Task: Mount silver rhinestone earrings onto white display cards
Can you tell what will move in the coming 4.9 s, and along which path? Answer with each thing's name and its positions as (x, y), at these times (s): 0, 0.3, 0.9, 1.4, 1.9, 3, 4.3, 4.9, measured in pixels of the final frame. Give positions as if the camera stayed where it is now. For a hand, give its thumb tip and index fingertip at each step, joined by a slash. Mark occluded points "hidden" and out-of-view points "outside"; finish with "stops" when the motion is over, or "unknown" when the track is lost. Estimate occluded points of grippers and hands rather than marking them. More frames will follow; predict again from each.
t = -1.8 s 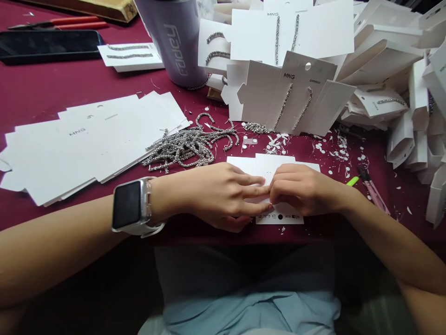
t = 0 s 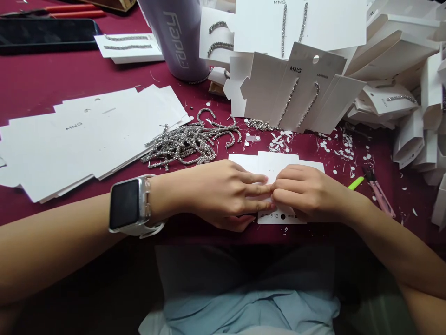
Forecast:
left hand: (255, 215)/(274, 205) (257, 215)/(266, 206) (255, 215)/(264, 205) (256, 215)/(266, 205) (252, 215)/(273, 204) stops
right hand: (274, 197)/(286, 207) (271, 199)/(282, 209) (272, 197)/(284, 206) (273, 196)/(285, 208) (273, 193)/(284, 202) (283, 194)/(276, 194) (279, 192)/(277, 196) outside/(294, 323)

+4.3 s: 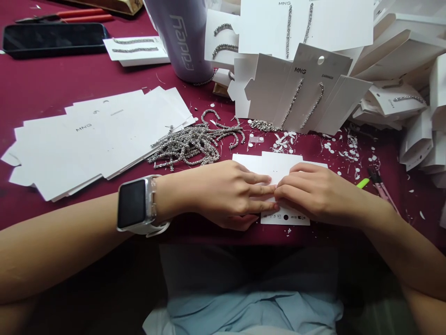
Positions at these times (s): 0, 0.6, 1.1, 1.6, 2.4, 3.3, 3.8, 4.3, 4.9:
white die-cut display card: (281, 182) (283, 186) (287, 184) (286, 187) (288, 191) (285, 185) (280, 182) stops
left hand: (255, 215)/(277, 206) (259, 215)/(277, 207) (265, 204)/(275, 205) (268, 193)/(272, 190) (273, 204)/(271, 197) (302, 259)/(285, 240) (281, 227)/(297, 217) (284, 217)/(297, 208) (283, 216)/(302, 206)
right hand: (282, 193)/(280, 197) outside/(298, 325) outside/(309, 301) (292, 127)/(276, 134) (277, 130)/(276, 132) (297, 158)/(291, 155) (279, 147)/(277, 150) (313, 188)/(305, 193) (311, 193)/(308, 195)

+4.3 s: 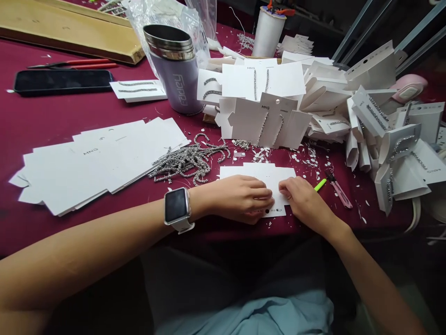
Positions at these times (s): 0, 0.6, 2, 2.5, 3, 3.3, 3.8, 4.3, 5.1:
right hand: (284, 188)/(280, 193) (283, 192)/(282, 194) (285, 196)/(277, 193) (283, 196)/(273, 198) (277, 189)/(274, 198) (282, 189)/(275, 199) (281, 189)/(276, 200) (282, 191)/(278, 200) (271, 193)/(268, 193)

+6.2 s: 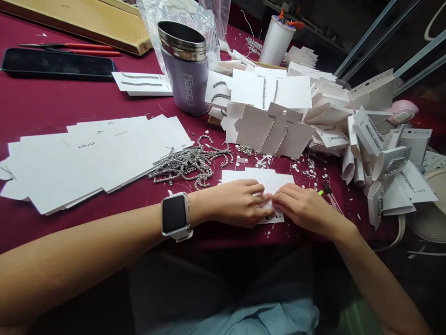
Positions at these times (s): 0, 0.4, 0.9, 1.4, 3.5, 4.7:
white die-cut display card: (256, 192) (257, 191) (257, 191) (263, 192) (267, 192) (267, 196)
MNG card with rhinestone earrings: (273, 131) (273, 131) (273, 131) (274, 141) (275, 87) (275, 87)
left hand: (261, 216)/(272, 211) (263, 215)/(271, 211) (262, 215)/(273, 211) (262, 215)/(274, 212) (264, 216)/(273, 210) outside
right hand: (275, 204)/(274, 202) (274, 202)/(272, 201) (275, 203)/(274, 204) (298, 137)/(303, 135) unknown

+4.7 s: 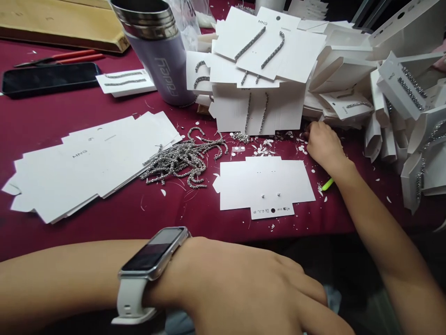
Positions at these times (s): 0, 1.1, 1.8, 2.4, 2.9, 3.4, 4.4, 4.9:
left hand: outside (250, 218)/(260, 211) (249, 218)/(259, 212) (248, 220)/(259, 213) (248, 219)/(260, 213) (250, 216)/(263, 211) (270, 196)/(263, 201) (270, 197)/(264, 202)
right hand: (311, 136)/(305, 131) (277, 191)/(272, 185) (278, 189)/(271, 197) (275, 188)/(270, 197) (276, 186)/(271, 198) (273, 190)/(269, 199) (267, 195)/(270, 203) (266, 195)/(271, 203)

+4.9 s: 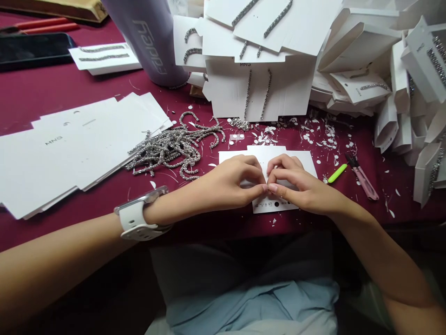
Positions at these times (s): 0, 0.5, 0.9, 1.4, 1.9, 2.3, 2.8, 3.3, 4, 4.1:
left hand: (272, 189)/(264, 195) (270, 189)/(266, 195) (270, 188)/(264, 193) (266, 187)/(264, 194) (266, 186)/(262, 188) (264, 188)/(263, 189) (266, 189)/(263, 187) (268, 205)/(279, 193) (264, 205)/(279, 192) (264, 205)/(278, 193)
right hand: (267, 187)/(272, 196) (267, 189)/(271, 195) (267, 188)/(271, 196) (268, 188)/(270, 195) (274, 177)/(277, 188) (345, 111)/(339, 120) (315, 127)/(310, 128) (314, 127)/(311, 127) (300, 175)/(284, 180) (293, 177)/(281, 181)

